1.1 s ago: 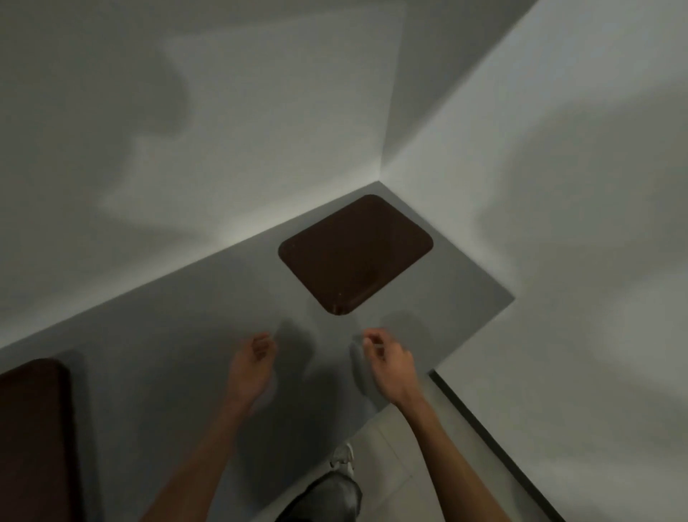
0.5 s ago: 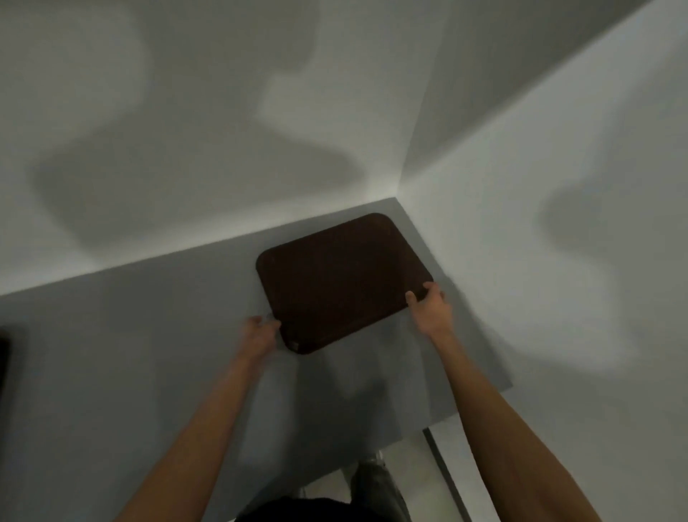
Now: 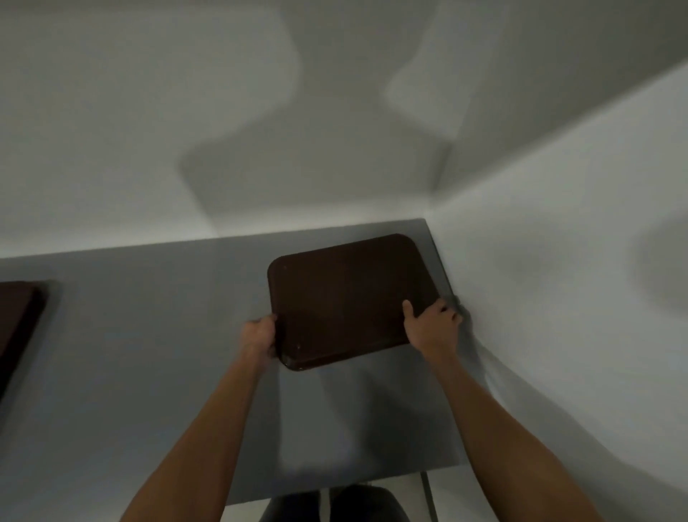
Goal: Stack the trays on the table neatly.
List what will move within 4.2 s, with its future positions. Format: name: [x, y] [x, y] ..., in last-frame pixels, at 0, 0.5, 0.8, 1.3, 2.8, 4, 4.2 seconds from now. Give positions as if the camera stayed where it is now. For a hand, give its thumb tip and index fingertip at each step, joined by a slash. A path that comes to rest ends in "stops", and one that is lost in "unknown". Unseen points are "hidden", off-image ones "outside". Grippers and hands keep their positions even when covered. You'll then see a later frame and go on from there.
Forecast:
brown plastic tray: [350, 301] [317, 327] [275, 338] [96, 401] outside outside outside
left hand: [278, 318]/[276, 330] [241, 328]/[248, 354] [147, 374]/[183, 370] outside outside outside outside
right hand: [408, 303]/[447, 305] [381, 341]/[418, 343] [393, 316]/[366, 330] [222, 346]/[200, 347] outside outside outside

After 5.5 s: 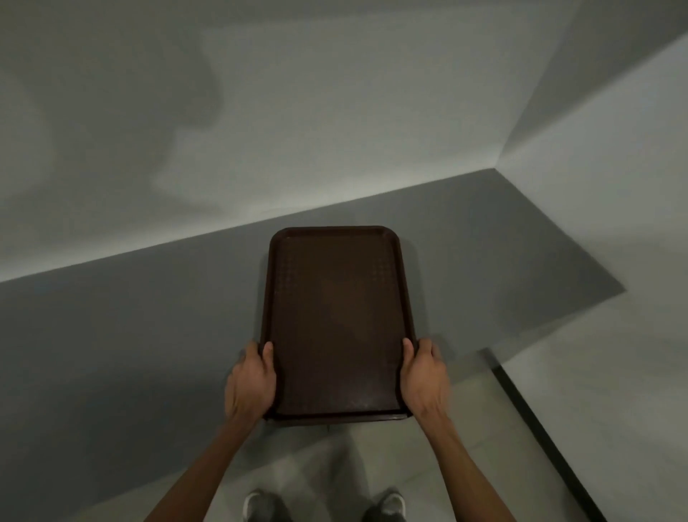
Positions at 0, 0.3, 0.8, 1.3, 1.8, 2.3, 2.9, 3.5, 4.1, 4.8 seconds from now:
brown plastic tray: [337, 321] [426, 314] [500, 284] [523, 261] [541, 250] [527, 231] [526, 219] [527, 235] [532, 243] [531, 237]
left hand: [267, 346]/[262, 361] [362, 337]/[359, 354] [448, 296]/[441, 310] [485, 280]/[479, 291] [566, 320]/[531, 285] [542, 294]/[515, 267] [509, 265]/[483, 255] [505, 292]/[491, 282] [510, 303]/[493, 295] [512, 292]/[497, 284]
right hand: [409, 342]/[416, 356] [503, 333]/[507, 346] [566, 300]/[567, 313] [579, 270]/[579, 284] [588, 320]/[571, 287] [571, 283]/[555, 260] [577, 240]/[575, 227] [590, 260]/[581, 253] [597, 269]/[587, 261] [589, 264]/[579, 257]

